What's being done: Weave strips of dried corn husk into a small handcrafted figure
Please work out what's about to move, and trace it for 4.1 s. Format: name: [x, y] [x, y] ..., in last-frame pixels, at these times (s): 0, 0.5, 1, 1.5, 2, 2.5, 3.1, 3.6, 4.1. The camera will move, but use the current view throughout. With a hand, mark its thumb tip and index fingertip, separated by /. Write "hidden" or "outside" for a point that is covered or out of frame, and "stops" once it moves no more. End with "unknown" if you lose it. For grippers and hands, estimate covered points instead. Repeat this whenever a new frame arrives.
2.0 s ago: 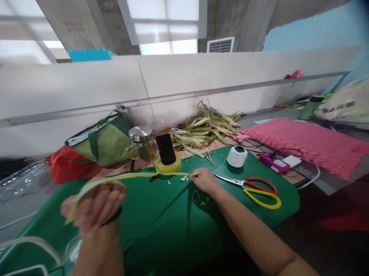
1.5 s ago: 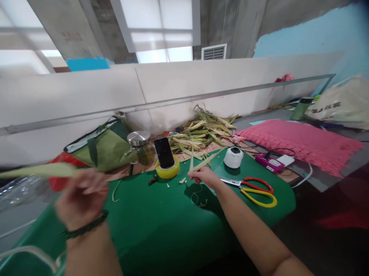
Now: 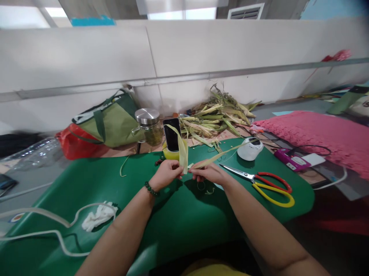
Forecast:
pale green corn husk strips: [184, 156] [189, 158] [189, 161] [189, 162] [189, 162] [189, 161] [188, 160] [162, 160] [208, 154]
left hand: [185, 169]/[183, 174] [191, 173]/[189, 176] [187, 175]/[185, 175] [186, 177]/[185, 176] [189, 179]/[185, 180] [185, 176]/[186, 179] [192, 178]/[188, 179] [91, 188]/[105, 191] [104, 162]/[113, 167]
right hand: [188, 173]/[189, 173] [189, 176]/[189, 174] [190, 177]/[189, 175] [188, 179]/[188, 179] [187, 179]/[189, 181] [188, 175]/[190, 179] [189, 172]/[189, 177] [195, 164]/[196, 168] [192, 161]/[194, 165]

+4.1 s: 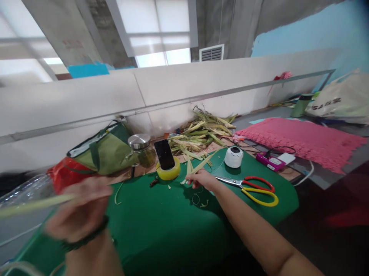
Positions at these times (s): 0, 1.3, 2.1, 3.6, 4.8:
pale green corn husk strips: [196, 168] [182, 174] [182, 171] [190, 175] [179, 166]
left hand: [105, 189]/[112, 194] [185, 177]/[189, 180] [186, 178]/[185, 186] [192, 186]/[191, 193] [185, 176]/[186, 182]
right hand: [185, 177]/[188, 180] [180, 184]/[182, 187] [181, 185]/[185, 188] [184, 193]/[187, 193] [179, 179]/[186, 181]

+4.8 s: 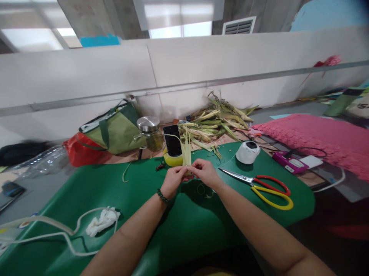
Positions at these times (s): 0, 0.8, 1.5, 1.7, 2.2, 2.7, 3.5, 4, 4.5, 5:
pale green corn husk strips: [187, 154] [187, 158] [189, 160] [189, 159] [189, 159] [190, 159] [197, 174] [196, 179] [191, 179] [187, 169]
left hand: [192, 165]/[192, 171] [193, 170]/[191, 174] [194, 174]/[192, 175] [194, 175]/[192, 175] [193, 171]/[193, 175] [195, 177]/[193, 176] [196, 189]/[195, 190] [192, 169]/[201, 183] [198, 177]/[196, 185] [190, 172]/[188, 177]
right hand: [186, 167]/[193, 170] [188, 171]/[190, 170] [188, 173]/[191, 171] [187, 174]/[191, 172] [187, 173]/[191, 169] [188, 173]/[186, 170] [196, 156]/[200, 164] [195, 158]/[200, 166] [192, 160]/[195, 166] [213, 145]/[212, 152]

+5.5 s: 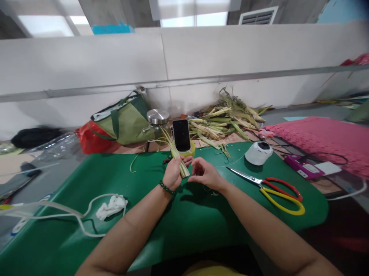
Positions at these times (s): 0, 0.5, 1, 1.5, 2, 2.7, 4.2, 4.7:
pale green corn husk strips: [176, 156] [181, 159] [190, 159] [202, 170] [200, 175] [199, 182] [187, 189] [185, 180]
left hand: [182, 155]/[183, 158] [186, 157]/[187, 159] [196, 163]/[194, 168] [207, 177]/[200, 182] [208, 179]/[200, 184] [204, 185]/[204, 187] [204, 170]/[200, 176] [197, 162]/[192, 168]
right hand: [186, 181]/[191, 170] [185, 183]/[191, 177] [191, 166]/[196, 164] [205, 168]/[202, 162] [204, 167]/[202, 163] [204, 158]/[205, 161] [199, 166]/[199, 169] [216, 148]/[213, 150]

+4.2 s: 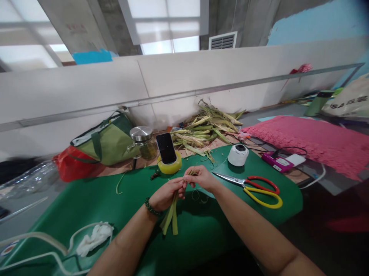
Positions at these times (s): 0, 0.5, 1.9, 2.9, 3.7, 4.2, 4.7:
pale green corn husk strips: [174, 202] [171, 194] [165, 190] [168, 194] [167, 191] [171, 195] [171, 196]
left hand: [188, 181]/[186, 187] [180, 174]/[177, 181] [170, 168]/[167, 173] [178, 176]/[176, 182] [175, 171]/[172, 177] [179, 173]/[176, 181] [182, 175]/[182, 168]
right hand: [182, 178]/[185, 180] [197, 157]/[196, 160] [194, 187]/[199, 188] [180, 180]/[180, 177] [184, 173]/[179, 168] [183, 176]/[178, 166] [184, 176]/[184, 187]

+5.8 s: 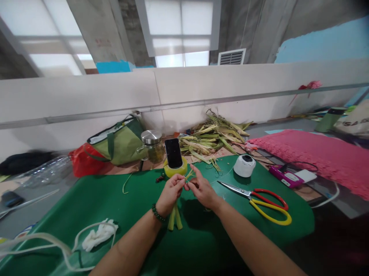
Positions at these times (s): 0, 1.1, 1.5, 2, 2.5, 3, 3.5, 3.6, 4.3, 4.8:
left hand: [188, 178]/[184, 180] [190, 180]/[190, 175] [188, 179]/[187, 176] [190, 180]/[188, 179] [185, 180]/[183, 184] [185, 183]/[182, 186] [190, 191]/[188, 194] [190, 190]/[188, 192] [183, 181]/[184, 184] [188, 185]/[186, 188]
right hand: [188, 183]/[184, 178] [190, 180]/[191, 187] [189, 181]/[188, 184] [190, 181]/[188, 184] [187, 185]/[185, 189] [188, 183]/[188, 188] [191, 181]/[189, 185] [192, 178]/[191, 183] [187, 188]/[185, 194] [190, 181]/[188, 184]

